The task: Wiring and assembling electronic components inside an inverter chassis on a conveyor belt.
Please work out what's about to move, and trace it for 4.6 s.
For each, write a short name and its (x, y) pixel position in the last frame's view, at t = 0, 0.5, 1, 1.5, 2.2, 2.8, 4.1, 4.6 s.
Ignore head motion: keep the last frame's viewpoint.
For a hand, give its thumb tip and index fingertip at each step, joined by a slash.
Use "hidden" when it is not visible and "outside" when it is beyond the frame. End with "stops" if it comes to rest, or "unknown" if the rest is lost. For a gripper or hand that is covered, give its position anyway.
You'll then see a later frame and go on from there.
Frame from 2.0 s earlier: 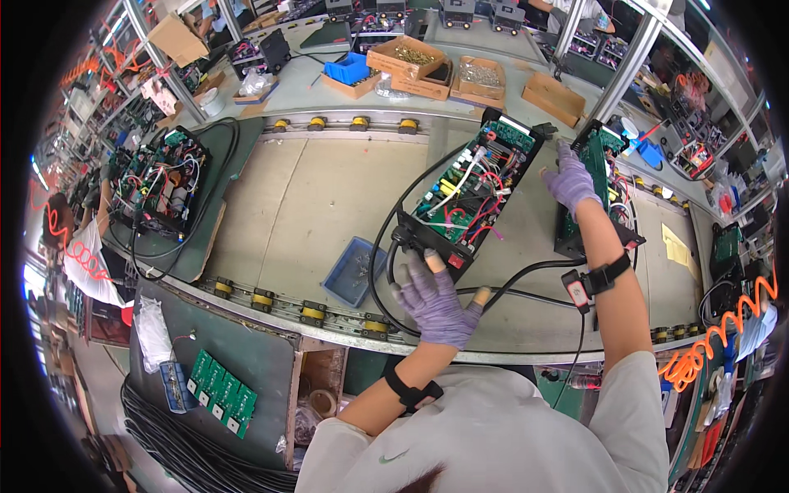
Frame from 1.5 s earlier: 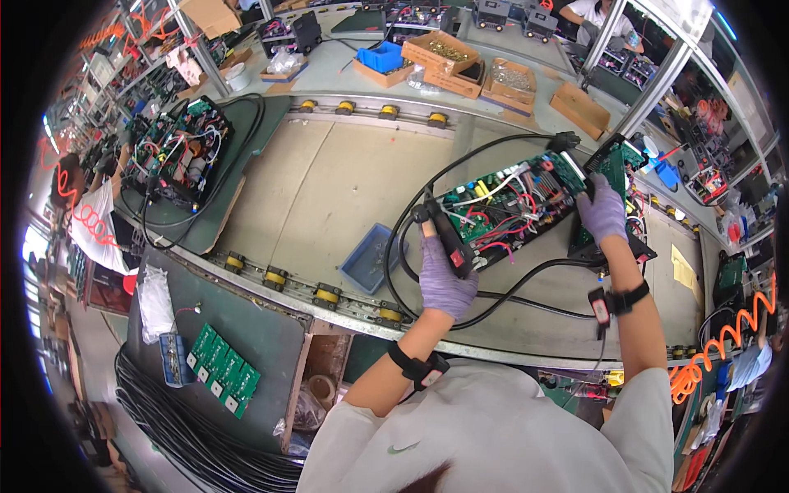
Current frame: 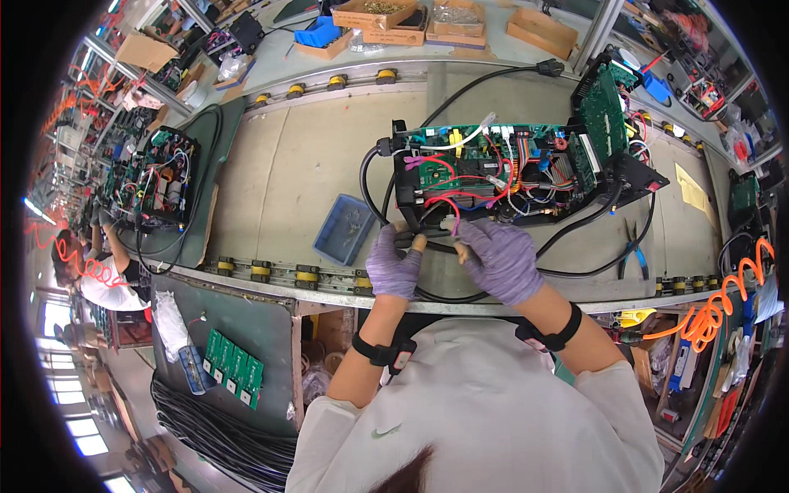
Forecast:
thin gray jumper wire: hidden hidden hidden (476, 285) (478, 282) (468, 229) (431, 270) (440, 243)
left hand: (423, 239)/(406, 223) (434, 263)/(423, 242) (461, 257)/(463, 230) (453, 231)/(459, 212) (462, 251)/(472, 233) (465, 238)/(458, 211) (455, 260)/(454, 251) (437, 278)/(437, 249)
right hand: (466, 247)/(458, 216) (474, 247)/(485, 235) (488, 310)/(484, 292) (489, 324)/(474, 305) (495, 318)/(481, 310) (492, 224)/(493, 209) (453, 252)/(441, 227) (484, 216)/(467, 209)

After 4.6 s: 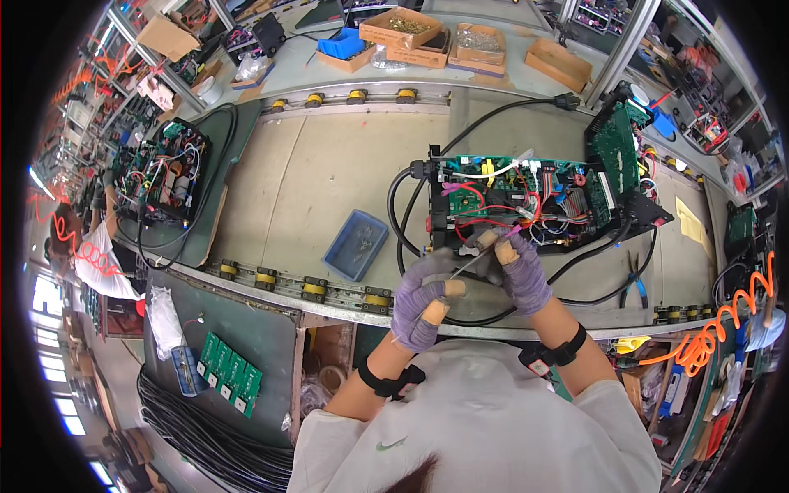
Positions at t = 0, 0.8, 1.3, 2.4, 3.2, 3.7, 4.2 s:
thin gray jumper wire: (464, 267) (466, 289) (465, 274) stops
left hand: (453, 301)/(453, 272) (466, 258)/(462, 250) (458, 256)/(420, 228) (461, 257)/(443, 208) stops
right hand: (498, 243)/(481, 235) (480, 269)/(471, 255) (493, 223)/(491, 206) (489, 246)/(483, 232) (499, 220)/(487, 194) (499, 216)/(494, 202) (500, 215)/(481, 192)

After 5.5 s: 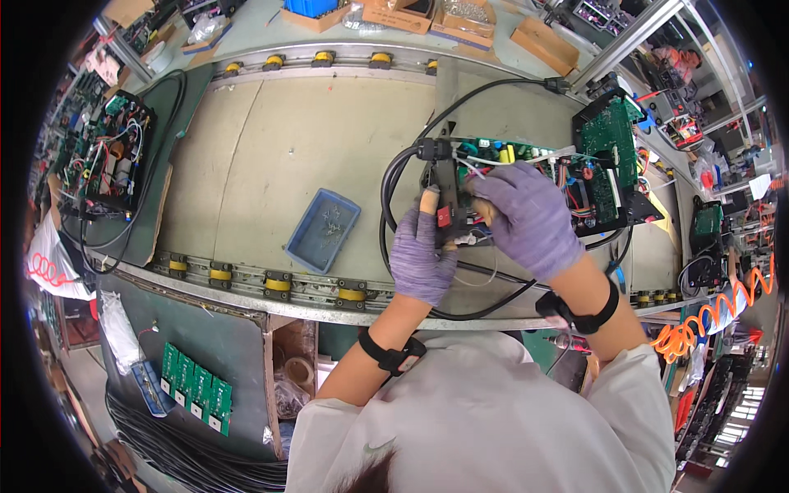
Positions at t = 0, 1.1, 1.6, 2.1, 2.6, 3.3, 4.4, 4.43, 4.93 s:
open black inverter chassis with power cord: (528, 191) (527, 189) (527, 189) (527, 189) (527, 189) (527, 189) (527, 189) (527, 189) (509, 185)
left hand: (443, 241)/(432, 186) (475, 274)/(483, 252) (456, 189)/(441, 156) (476, 196)/(436, 179) (496, 239)/(474, 211) (483, 234)/(469, 216) (470, 203)/(462, 172) (469, 204)/(457, 167) (484, 216)/(455, 159)
right hand: (490, 211)/(479, 184) (493, 232)/(488, 209) (481, 207)/(489, 178) (471, 195)/(478, 172) (500, 224)/(505, 202) (503, 197)/(511, 182) (495, 190)/(497, 181) (497, 188)/(497, 179) (515, 184)/(509, 174)

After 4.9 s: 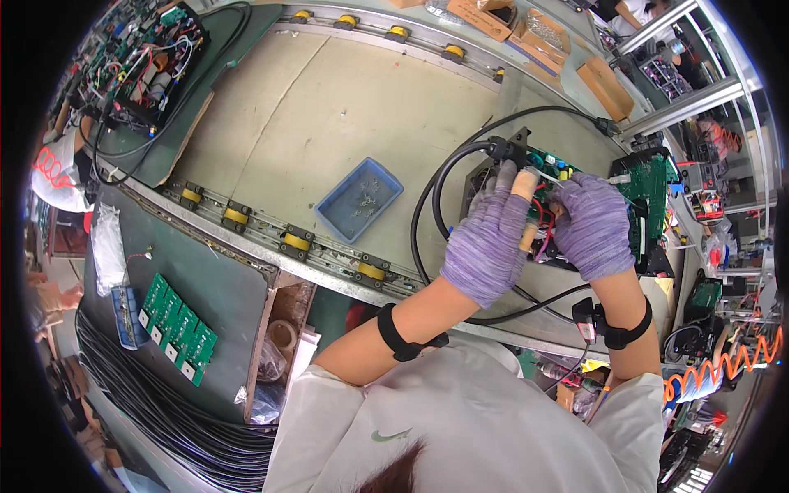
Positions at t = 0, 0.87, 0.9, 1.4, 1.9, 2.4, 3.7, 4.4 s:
left hand: (529, 228)/(522, 168) (542, 232)/(542, 208) (541, 229)/(540, 204) (533, 228)/(527, 207) (521, 229)/(522, 162) (521, 228)/(527, 165) (520, 221)/(526, 161) (448, 239)/(431, 190)
right hand: (562, 207)/(559, 196) (564, 225)/(572, 206) (562, 225)/(570, 207) (544, 226)/(555, 209) (562, 207)/(565, 198) (557, 207)/(558, 199) (546, 207)/(552, 193) (513, 310)/(519, 292)

